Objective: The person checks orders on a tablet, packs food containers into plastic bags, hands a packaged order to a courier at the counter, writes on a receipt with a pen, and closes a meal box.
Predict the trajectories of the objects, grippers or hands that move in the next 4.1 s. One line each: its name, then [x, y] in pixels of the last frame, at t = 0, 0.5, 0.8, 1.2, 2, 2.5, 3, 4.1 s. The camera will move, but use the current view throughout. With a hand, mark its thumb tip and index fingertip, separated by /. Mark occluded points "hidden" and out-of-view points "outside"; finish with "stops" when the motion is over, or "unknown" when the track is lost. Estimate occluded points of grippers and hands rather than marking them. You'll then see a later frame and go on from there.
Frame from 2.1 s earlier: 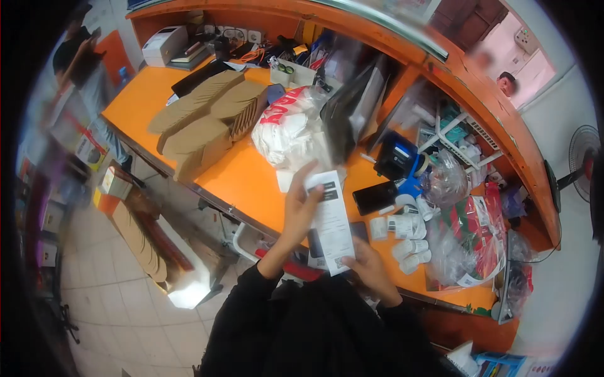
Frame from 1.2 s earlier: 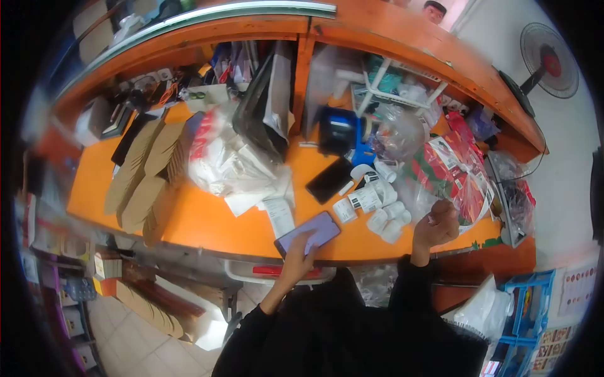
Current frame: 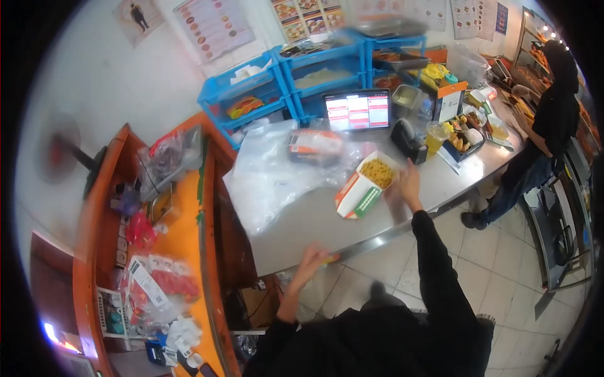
small white noodle box with yellow lettering: [366, 186] [346, 207] [349, 199] [353, 210] [368, 203] [364, 203] [383, 194] [392, 178]
left hand: [321, 254]/[320, 244] [323, 192]/[305, 186] [323, 186]/[323, 170] [343, 236]/[352, 227] [369, 222]/[365, 223] [365, 211]/[347, 210] [379, 198]/[378, 199] [390, 189]/[386, 188]
right hand: [403, 169]/[408, 159] [377, 205]/[385, 198] [355, 177]/[350, 161] [382, 214]/[372, 202] [374, 209]/[369, 212] [383, 211]/[386, 208] [424, 138]/[424, 150] [424, 162]/[429, 173]

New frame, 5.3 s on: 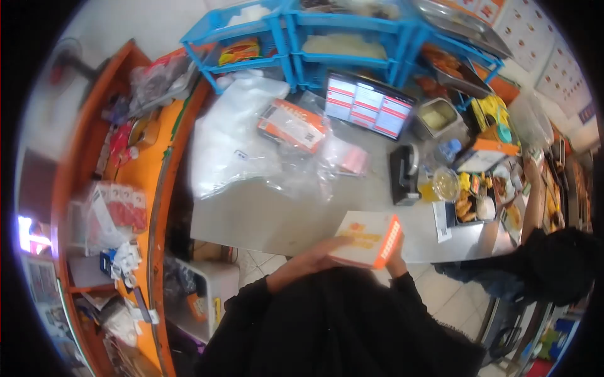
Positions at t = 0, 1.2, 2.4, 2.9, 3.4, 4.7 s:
small white noodle box with yellow lettering: [366, 239] [236, 90] [238, 143] [226, 229] [249, 244] [228, 231]
orange meal box with receipt label: [293, 125] [293, 125] [293, 125] [271, 223] [284, 216] [258, 213]
clear plastic carrier bag: [297, 151] [276, 136] [290, 152] [267, 214] [284, 223] [278, 219]
left hand: [351, 237]/[360, 233] [219, 114]/[221, 116] [187, 136]/[218, 146] [189, 222]/[196, 212] [211, 242]/[197, 240] [184, 255]/[183, 243]
right hand: [374, 234]/[376, 227] [276, 107]/[293, 86] [333, 131]/[333, 132] [262, 245]/[254, 223] [290, 254]/[261, 222] [290, 252]/[254, 222]

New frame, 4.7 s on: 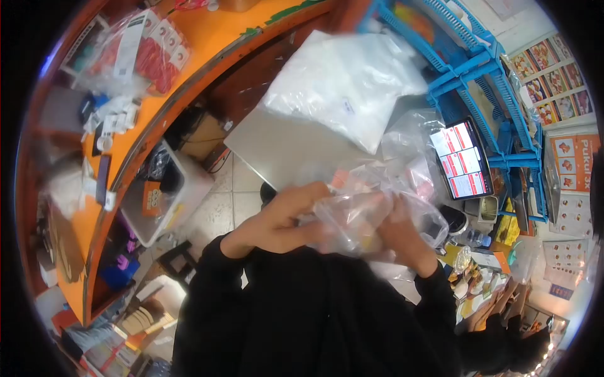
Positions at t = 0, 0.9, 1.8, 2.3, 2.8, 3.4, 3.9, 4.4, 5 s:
small white noodle box with yellow lettering: [363, 215] hidden [343, 100] [312, 141] [329, 186] [366, 200] [368, 188] [373, 195] [373, 201]
orange meal box with receipt label: [357, 191] hidden hidden [296, 129] [321, 183] [348, 174] [343, 166] [352, 163] [360, 172]
clear plastic carrier bag: [368, 209] [328, 67] [345, 84] [312, 131] [356, 195] [366, 202] [351, 190] [346, 184] [349, 211]
left hand: [328, 233]/[341, 217] [303, 85]/[326, 85] [312, 93]/[332, 89] [322, 190]/[351, 152] [278, 151]/[295, 101] [319, 205]/[336, 192] [313, 186]/[331, 180] [313, 183]/[329, 176] [351, 223]/[369, 216]
right hand: [371, 253]/[365, 207] [395, 41]/[399, 39] [417, 45]/[420, 46] [287, 233]/[284, 214] [365, 294]/[414, 266] [352, 243]/[374, 219] [374, 230]/[389, 219] [390, 230]/[398, 216] [347, 222]/[382, 205]

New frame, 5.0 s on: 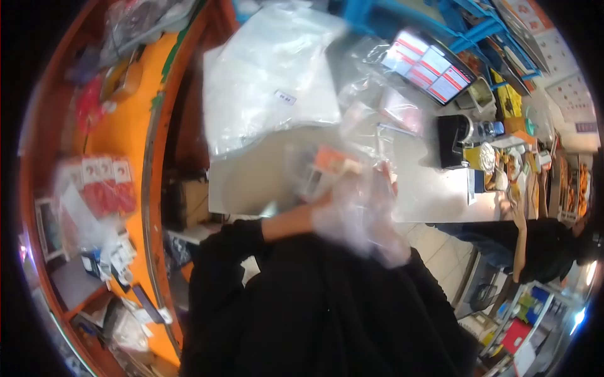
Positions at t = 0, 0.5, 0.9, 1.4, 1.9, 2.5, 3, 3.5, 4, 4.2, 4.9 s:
small white noodle box with yellow lettering: [363, 191] [398, 245] [400, 209] [379, 198] [391, 200] [389, 198] [381, 195] [404, 191] [411, 187] [412, 185] [411, 178]
orange meal box with receipt label: [332, 172] [383, 191] [414, 204] [393, 191] [402, 194] [400, 191] [393, 188] [414, 185] [420, 181] [420, 180] [427, 197]
clear plastic carrier bag: [351, 203] [347, 222] [341, 213] [343, 201] [355, 205] [351, 204] [343, 198] [365, 193] [372, 189] [373, 189] [356, 197]
left hand: [362, 209]/[374, 188] [364, 216]/[369, 171] [383, 205]/[369, 182] [363, 200]/[353, 202] [366, 193]/[362, 204] [364, 194]/[361, 204] [355, 192]/[358, 198] [369, 183]/[376, 197] [357, 181]/[389, 183] [360, 184]/[388, 185] [406, 207]/[418, 150]
right hand: [355, 218]/[377, 181] [365, 241]/[355, 202] [429, 87]/[443, 74] [418, 107]/[426, 91] [422, 99]/[432, 80] [444, 78]/[457, 66] [434, 85]/[445, 71] [434, 85]/[443, 72] [423, 98]/[430, 82] [422, 97]/[429, 82] [386, 166]/[382, 135]

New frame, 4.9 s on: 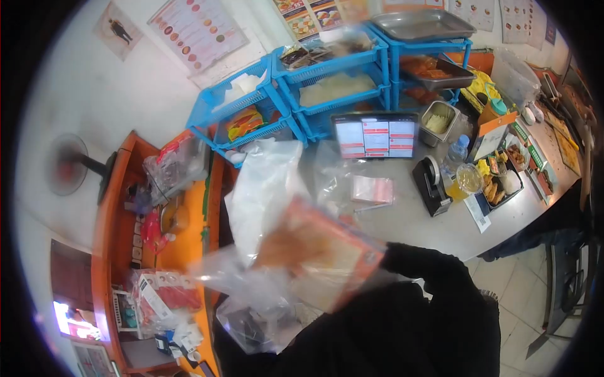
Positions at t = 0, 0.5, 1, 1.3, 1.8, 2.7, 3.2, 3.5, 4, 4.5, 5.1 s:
small white noodle box with yellow lettering: [326, 256] [342, 250] [338, 251] [335, 253] [334, 258] [338, 250] [334, 244] [338, 248] [341, 249] [340, 242] [348, 244]
orange meal box with receipt label: [354, 264] [353, 251] [353, 240] [349, 244] [348, 240] [346, 233] [329, 280] [328, 284] [333, 283] [338, 281] [347, 276]
clear plastic carrier bag: [288, 278] [337, 270] [330, 260] [324, 264] [336, 277] [344, 266] [329, 248] [333, 253] [344, 271] [334, 246] [336, 243]
left hand: [281, 278]/[278, 247] [332, 265]/[331, 258] [330, 266]/[328, 260] [330, 270]/[328, 263] [327, 263]/[323, 256] [339, 272]/[336, 262] [323, 259]/[324, 256] [325, 261]/[326, 257] [339, 269]/[338, 256] [318, 248]/[322, 241] [317, 243]/[324, 240]
right hand: [337, 249]/[333, 226] [368, 304]/[359, 304] [428, 116]/[429, 118] [442, 112]/[444, 112] [361, 232]/[358, 228] [386, 164]/[386, 149] [339, 277]/[337, 270] [337, 286]/[333, 273] [364, 252]/[359, 240] [337, 268]/[336, 262] [332, 261]/[331, 258]

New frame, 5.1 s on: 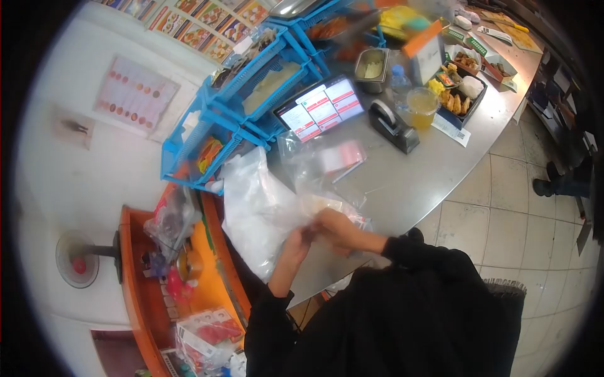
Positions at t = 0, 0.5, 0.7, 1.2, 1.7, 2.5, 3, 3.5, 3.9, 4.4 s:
clear plastic carrier bag: [319, 217] [313, 217] [313, 216] [313, 216] [312, 217] [335, 223] [270, 256] [220, 279] [191, 291] [205, 292]
left hand: [306, 226]/[312, 221] [309, 218]/[314, 216] [308, 215]/[315, 214] [310, 217]/[313, 215] [311, 223]/[314, 217] [318, 222]/[308, 213] [287, 288]/[276, 272] outside stops
right hand: [317, 233]/[315, 230] [321, 222]/[324, 210] [321, 222]/[323, 210] [320, 219]/[320, 207] [321, 218]/[316, 203] [330, 196]/[326, 186] [270, 246]/[268, 226] [211, 280]/[208, 266] [185, 292]/[182, 284] [199, 290]/[201, 287]

